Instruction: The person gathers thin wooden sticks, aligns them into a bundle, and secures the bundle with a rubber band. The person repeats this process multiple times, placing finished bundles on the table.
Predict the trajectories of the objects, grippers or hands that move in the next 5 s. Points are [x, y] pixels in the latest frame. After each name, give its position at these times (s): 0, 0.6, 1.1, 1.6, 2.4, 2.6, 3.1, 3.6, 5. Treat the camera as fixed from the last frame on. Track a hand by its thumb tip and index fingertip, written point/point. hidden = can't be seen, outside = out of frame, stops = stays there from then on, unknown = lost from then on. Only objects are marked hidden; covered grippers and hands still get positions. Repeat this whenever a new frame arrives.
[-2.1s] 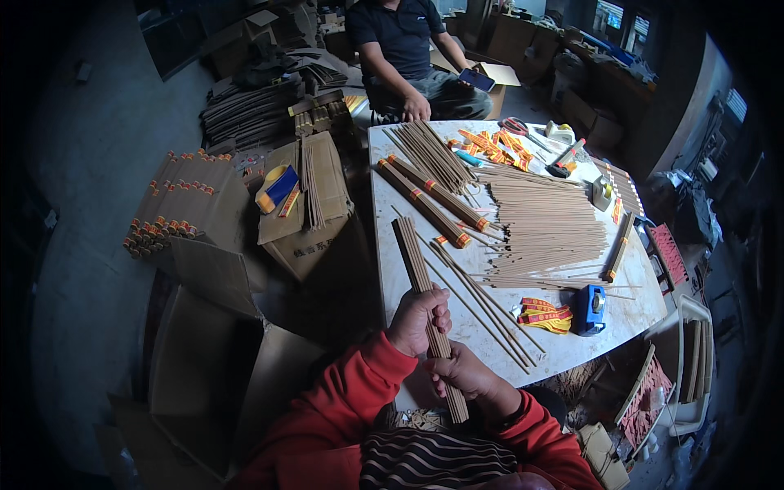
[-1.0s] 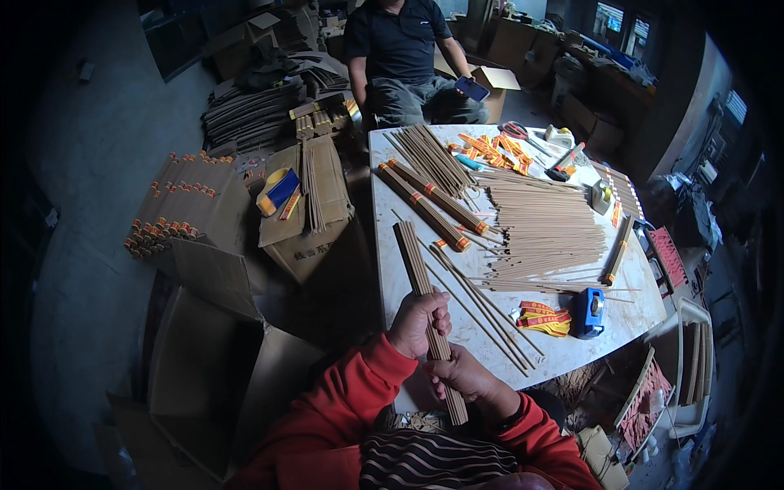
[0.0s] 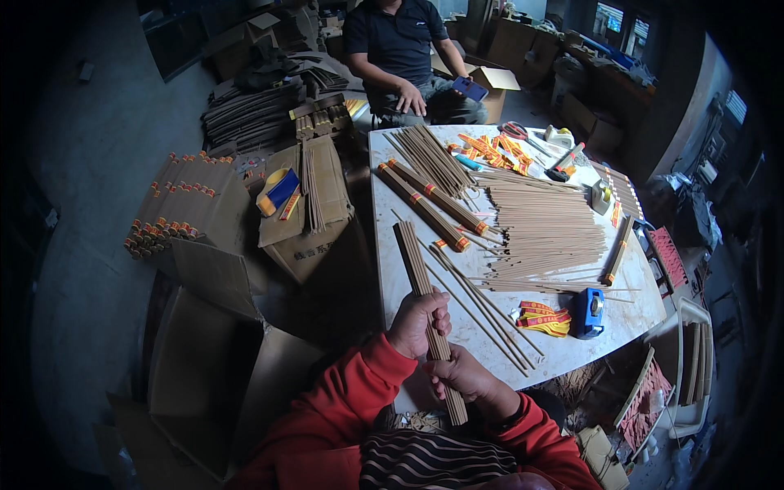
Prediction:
bundle of thin wooden sticks: [430, 323] [437, 309] [457, 331] [442, 322] [395, 385] [394, 403] [393, 413] [393, 411] [394, 400]
left hand: [445, 295]/[436, 302] [466, 316]/[452, 315] [483, 340]/[470, 341] [472, 327]/[459, 335] [409, 358]/[407, 371] [405, 368]/[399, 379] [401, 372]/[389, 389] [400, 375]/[388, 390] [402, 368]/[396, 381]
right hand: [424, 367]/[432, 368] [429, 368]/[428, 357] [426, 353]/[446, 306] [420, 360]/[425, 340] [402, 431]/[412, 425] [395, 449]/[402, 438] [392, 458]/[401, 453] [394, 458]/[400, 450] [397, 449]/[405, 444]

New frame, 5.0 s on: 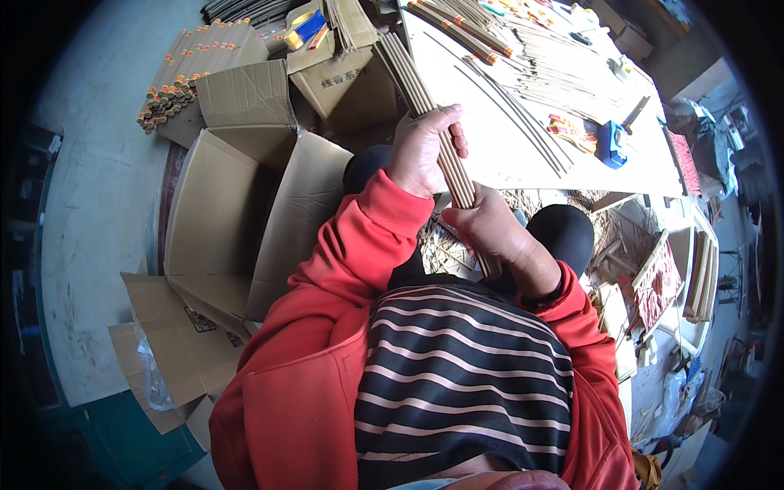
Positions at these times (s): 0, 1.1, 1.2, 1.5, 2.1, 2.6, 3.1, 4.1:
bundle of thin wooden sticks: [446, 147] [444, 159] [445, 159] [443, 158] [424, 140] [416, 137] [352, 121] [416, 138]
left hand: [455, 107]/[449, 121] [448, 110]/[439, 120] [450, 111]/[442, 120] [447, 106]/[439, 117] [429, 101]/[424, 122] [415, 95]/[414, 118] [336, 85]/[335, 102] [411, 85]/[404, 105]
right hand: [445, 217]/[453, 213] [441, 219]/[446, 213] [441, 217]/[447, 211] [440, 222]/[450, 215] [450, 194]/[470, 184] [452, 187]/[462, 186] [536, 207]/[542, 203] [430, 212]/[441, 212]

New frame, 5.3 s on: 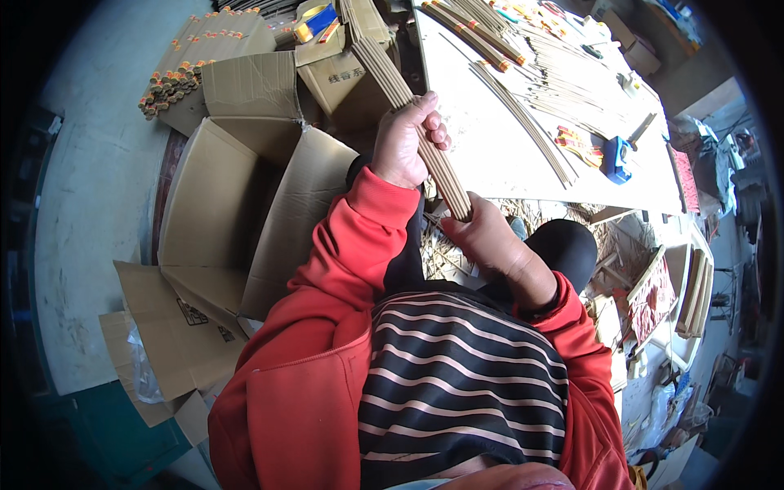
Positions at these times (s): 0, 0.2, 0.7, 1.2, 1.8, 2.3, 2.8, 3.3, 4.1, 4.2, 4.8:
bundle of thin wooden sticks: [428, 145] [435, 148] [418, 139] [419, 135] [412, 130] [362, 121] [416, 123] [424, 139] [417, 139] [419, 140] [407, 130]
left hand: [435, 95]/[427, 117] [446, 110]/[437, 139] [420, 103]/[419, 125] [424, 106]/[431, 125] [410, 97]/[422, 115] [342, 83]/[345, 101] [426, 91]/[419, 115] [418, 79]/[413, 106] [427, 100]/[420, 128] [428, 101]/[422, 129] [397, 84]/[401, 110]
right hand: [444, 220]/[455, 218] [443, 216]/[453, 216] [455, 202]/[471, 189] [455, 200]/[467, 198] [472, 198]/[477, 196] [555, 208]/[561, 205] [468, 165]/[477, 165] [445, 212]/[462, 214] [452, 201]/[473, 187] [454, 201]/[472, 191] [477, 205]/[486, 201]

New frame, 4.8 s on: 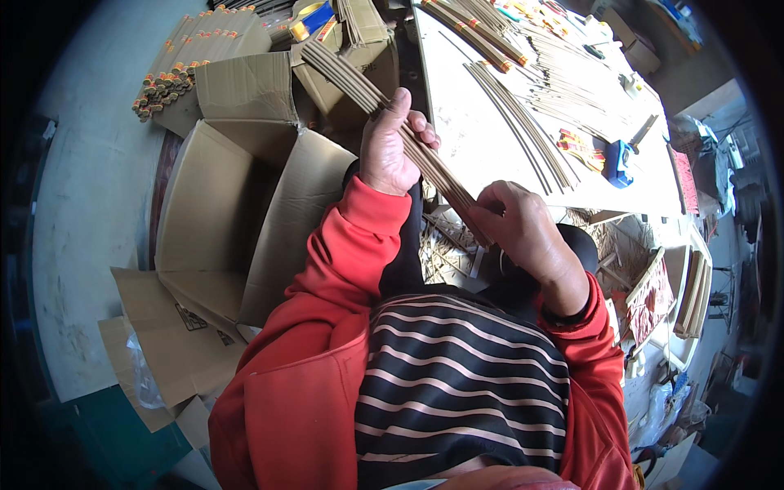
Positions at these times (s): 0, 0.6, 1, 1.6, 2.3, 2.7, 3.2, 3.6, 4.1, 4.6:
bundle of thin wooden sticks: [405, 138] [396, 126] [436, 145] [434, 172] [471, 119] [511, 88] [504, 88] [495, 87] [473, 87] [481, 100]
left hand: [395, 91]/[399, 118] [393, 86]/[384, 108] [441, 101]/[437, 118] [415, 98]/[406, 135] [523, 58]/[488, 77] [561, 87]/[545, 88] [556, 83]/[536, 86] [544, 78]/[522, 81] [497, 34]/[479, 48] [542, 94]/[513, 100]
right hand: [478, 216]/[487, 211] [538, 157]/[546, 152] [435, 212]/[439, 214] [431, 234]/[443, 234] [454, 170]/[470, 169] [472, 138]/[479, 126] [467, 138]/[474, 122] [464, 136]/[470, 129] [462, 165]/[476, 173] [459, 157]/[469, 141]

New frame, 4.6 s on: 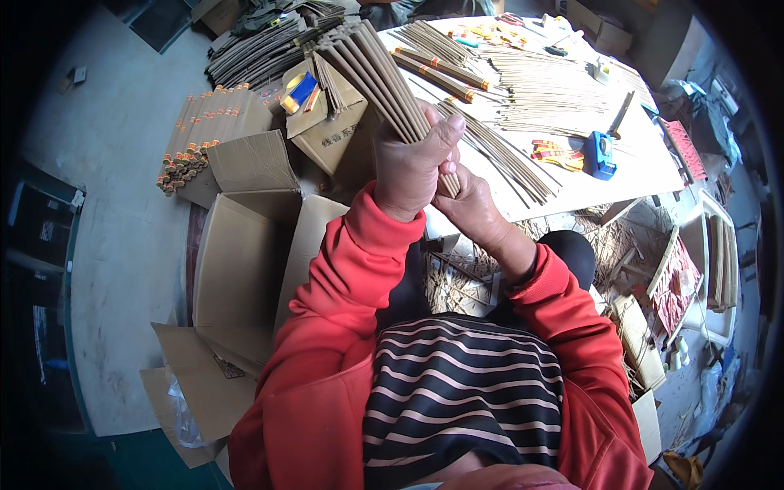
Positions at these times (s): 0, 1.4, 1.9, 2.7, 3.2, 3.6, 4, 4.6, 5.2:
bundle of thin wooden sticks: [423, 141] [460, 176] [521, 172] [516, 133] [518, 153] [445, 148] [448, 150] [459, 146] [454, 180]
red and yellow paper band: hidden hidden hidden hidden hidden hidden [551, 150] [549, 135] [502, 212]
left hand: [458, 121]/[435, 136] [488, 188]/[485, 188] [519, 193]/[517, 173] [501, 167]/[512, 147] [509, 194]/[502, 173] [472, 167]/[465, 168] [472, 166]/[466, 169] [483, 168]/[474, 170] [483, 188]/[481, 191]
right hand: [426, 195]/[434, 178] [479, 200]/[474, 136] [475, 150]/[504, 173] [493, 90]/[509, 112] [497, 113]/[511, 139] [564, 112]/[563, 106] [556, 156]/[558, 146] [536, 126]/[527, 131] [486, 201]/[483, 206]

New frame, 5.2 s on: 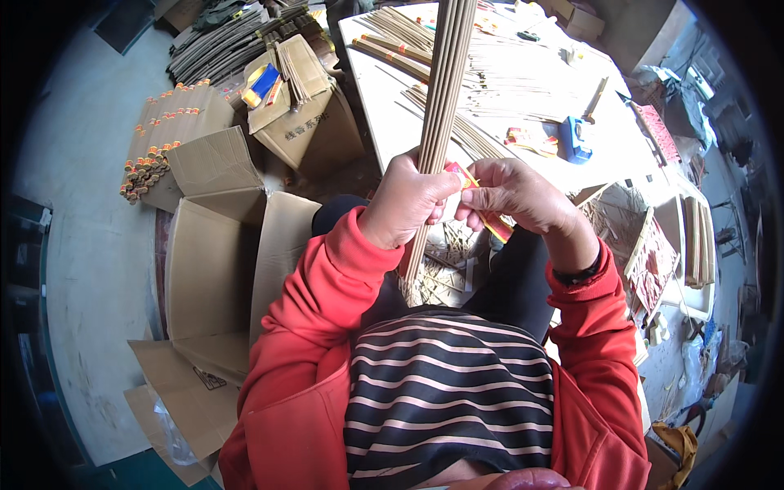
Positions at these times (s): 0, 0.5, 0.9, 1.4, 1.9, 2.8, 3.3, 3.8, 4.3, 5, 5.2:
bundle of thin wooden sticks: [429, 171] [436, 203] [440, 218] [447, 225] [451, 218] [453, 221] [453, 214] [458, 216] [462, 230] stops
red and yellow paper band: [480, 203] [444, 206] [445, 216] [452, 224] [456, 221] [457, 224] [459, 218] [459, 221] [466, 235] stops
left hand: [460, 179]/[457, 182] [461, 224]/[461, 214] [458, 245]/[460, 231] [453, 246]/[463, 246] [435, 208]/[465, 245] [436, 208]/[465, 246] [445, 212]/[460, 230] [449, 217]/[460, 228] [456, 225]/[446, 180] [451, 224]/[447, 182] [448, 220]/[453, 184]
right hand: [463, 193]/[460, 197] [450, 212]/[457, 228] [447, 218]/[460, 236] [452, 230]/[465, 246] [452, 228]/[465, 245] [458, 230]/[470, 246] [458, 231]/[466, 235] [460, 233]/[458, 242] [470, 246]/[457, 230] [465, 253]/[464, 218] [468, 248]/[476, 243]

